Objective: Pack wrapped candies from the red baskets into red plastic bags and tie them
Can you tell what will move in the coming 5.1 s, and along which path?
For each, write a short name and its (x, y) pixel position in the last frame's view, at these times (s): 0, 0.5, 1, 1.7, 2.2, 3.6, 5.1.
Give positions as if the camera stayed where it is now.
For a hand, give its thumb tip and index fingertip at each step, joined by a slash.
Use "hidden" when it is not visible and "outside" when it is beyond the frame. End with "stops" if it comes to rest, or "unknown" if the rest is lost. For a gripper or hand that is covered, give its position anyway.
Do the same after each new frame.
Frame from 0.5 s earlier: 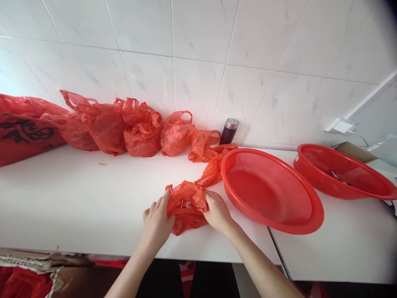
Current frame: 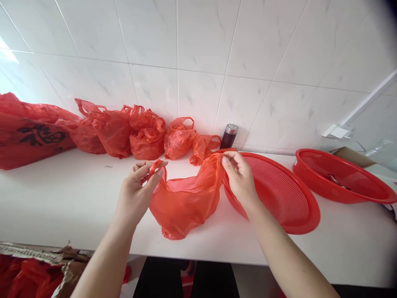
red plastic bag: (184, 205) (185, 197) (192, 213) (188, 192) (184, 206) (184, 196) (176, 198)
left hand: (161, 169)/(163, 162) (187, 171)/(188, 156) (197, 173)/(197, 180) (189, 179)/(191, 181) (179, 176)/(185, 172) (170, 188)/(173, 188) (170, 190)/(176, 187)
right hand: (225, 158)/(222, 158) (208, 148)/(208, 141) (196, 159)/(191, 149) (201, 162)/(194, 156) (197, 177)/(193, 178) (192, 187)/(196, 186) (205, 192)/(204, 186)

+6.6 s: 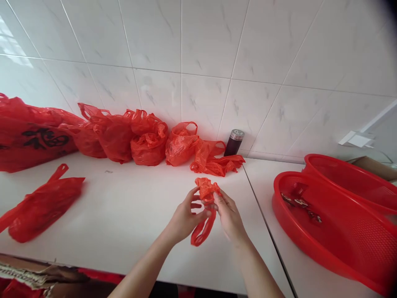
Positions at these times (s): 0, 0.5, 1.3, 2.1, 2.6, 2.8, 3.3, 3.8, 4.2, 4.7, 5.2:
red plastic bag: (206, 203) (210, 200) (206, 199) (206, 226) (214, 219) (213, 218) (206, 221) (209, 231) (212, 230) stops
red candy with white label: hidden hidden hidden hidden hidden hidden hidden (265, 192) (267, 182) (204, 230) (204, 230)
red and white wrapped candy: hidden hidden hidden hidden hidden hidden hidden hidden hidden (221, 212) (223, 222)
left hand: (204, 207)/(199, 187) (205, 204)/(203, 198) (179, 205)/(179, 206) (185, 210)/(180, 191) (185, 216)/(184, 201) (183, 222)/(180, 213) (179, 225)/(179, 216) (181, 235)/(184, 214) (186, 232)/(186, 212) (188, 236)/(186, 208) (186, 234)/(185, 208)
right hand: (217, 192)/(208, 188) (216, 183)/(214, 199) (217, 203)/(213, 190) (218, 225)/(207, 210) (253, 223)/(248, 199) (299, 243)/(298, 220) (260, 192)/(260, 179) (263, 188)/(260, 186) (268, 182)/(266, 181) (220, 215)/(208, 205) (223, 226)/(216, 220)

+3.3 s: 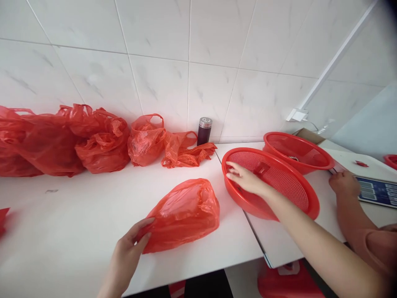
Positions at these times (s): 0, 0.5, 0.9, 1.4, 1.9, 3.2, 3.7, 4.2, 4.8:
red plastic bag: (183, 215) (187, 224) (190, 223) (190, 224) (191, 223) (193, 218) (191, 219) stops
red candy with white label: hidden (234, 173) (235, 164) (182, 225) (182, 225) (182, 225) (182, 225) (182, 225) hidden
red and white wrapped candy: hidden hidden hidden (195, 203) (199, 212) (205, 200) stops
dark red wrapped candy: hidden (254, 187) (254, 187) (254, 187) (254, 187) hidden hidden (240, 170) (181, 227)
left hand: (153, 230)/(154, 219) (157, 238)/(158, 216) (161, 234)/(161, 213) (164, 238)/(159, 210) (162, 236)/(158, 210) (164, 233)/(166, 210) (159, 233)/(145, 212) (151, 236)/(140, 218) (163, 236)/(156, 223)
right hand: (229, 174)/(228, 162) (232, 170)/(230, 169) (235, 164)/(234, 164) (195, 206)/(182, 200) (200, 215)/(192, 212) (225, 178)/(222, 174) unknown

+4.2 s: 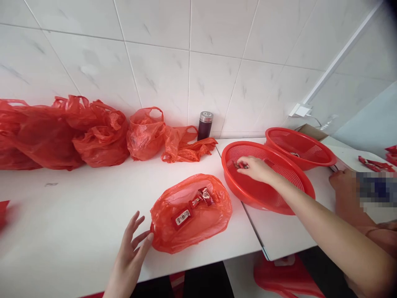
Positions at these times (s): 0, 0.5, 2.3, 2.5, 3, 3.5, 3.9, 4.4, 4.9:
red plastic bag: (191, 213) (189, 212) (188, 210) (189, 210) (188, 213) (188, 216) (183, 214) (178, 215) (181, 211)
dark red wrapped candy: (240, 165) (180, 220) stops
pink candy with heart label: (263, 165) (263, 165) (252, 166) (237, 160) (189, 204) (183, 205) stops
left hand: (150, 229)/(139, 212) (163, 229)/(155, 216) (158, 228)/(151, 215) (158, 231)/(152, 217) (153, 234)/(153, 222) (149, 238)/(151, 228) (149, 238)/(151, 227) (134, 235)/(135, 225) (155, 235)/(146, 220)
right hand: (238, 168)/(238, 165) (199, 207)/(189, 197) (255, 163)/(255, 162) (239, 163)/(236, 159) (200, 199)/(194, 190) (214, 210)/(208, 203) (191, 220)/(184, 206) (214, 199)/(204, 187) (198, 213)/(195, 205)

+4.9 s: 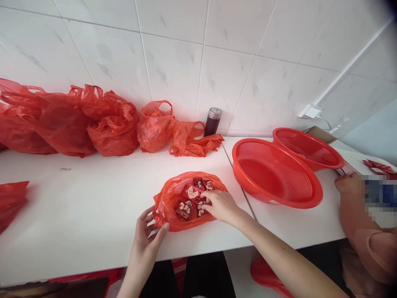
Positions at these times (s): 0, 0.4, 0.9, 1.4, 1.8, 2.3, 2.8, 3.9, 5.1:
red plastic bag: (189, 201) (189, 201) (189, 203) (191, 203) (192, 205) (192, 202) (178, 180) (146, 203) (162, 192)
red and white wrapped candy: (209, 185) (209, 185) (209, 187) (210, 186) (212, 202) (212, 202) hidden hidden hidden
left hand: (165, 221)/(156, 208) (165, 224)/(162, 225) (166, 225)/(164, 224) (167, 224)/(165, 222) (164, 222)/(161, 220) (158, 211)/(159, 213) (124, 124)/(134, 124) (159, 139)/(149, 161) (127, 192)/(140, 193)
right hand: (204, 206)/(201, 197) (191, 215)/(187, 204) (213, 195)/(209, 184) (219, 185)/(214, 181) (219, 196)/(216, 192) (226, 192)/(223, 194) (236, 126)/(232, 130) (159, 146)/(160, 141) (187, 172)/(191, 175)

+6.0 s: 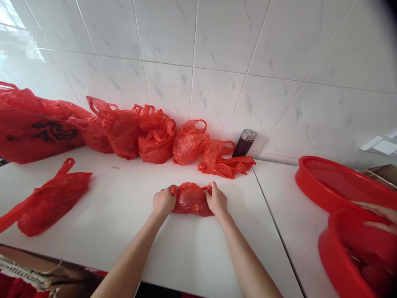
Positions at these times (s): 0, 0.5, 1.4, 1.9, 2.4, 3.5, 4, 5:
red plastic bag: (191, 199) (191, 198) (190, 203) (203, 210) (123, 187) (83, 178) stops
red plastic bag: (220, 169) (220, 169) (220, 169) (220, 169) hidden (236, 195) (245, 192) (246, 209)
red plastic bag: (215, 151) (215, 151) (215, 151) (215, 151) (215, 151) (215, 151) (219, 153) (230, 165)
left hand: (176, 188)/(177, 194) (176, 191)/(174, 200) (160, 199)/(158, 199) (197, 202)/(194, 206) (136, 169)/(131, 169) (227, 194)/(217, 178) (215, 172)/(208, 162) (199, 164)/(198, 161)
right hand: (206, 190)/(207, 188) (208, 190)/(208, 188) (211, 186)/(214, 189) (216, 184)/(218, 182) (218, 186)/(219, 184) (236, 196)/(234, 198) (267, 205)/(260, 201) (270, 248)/(265, 250)

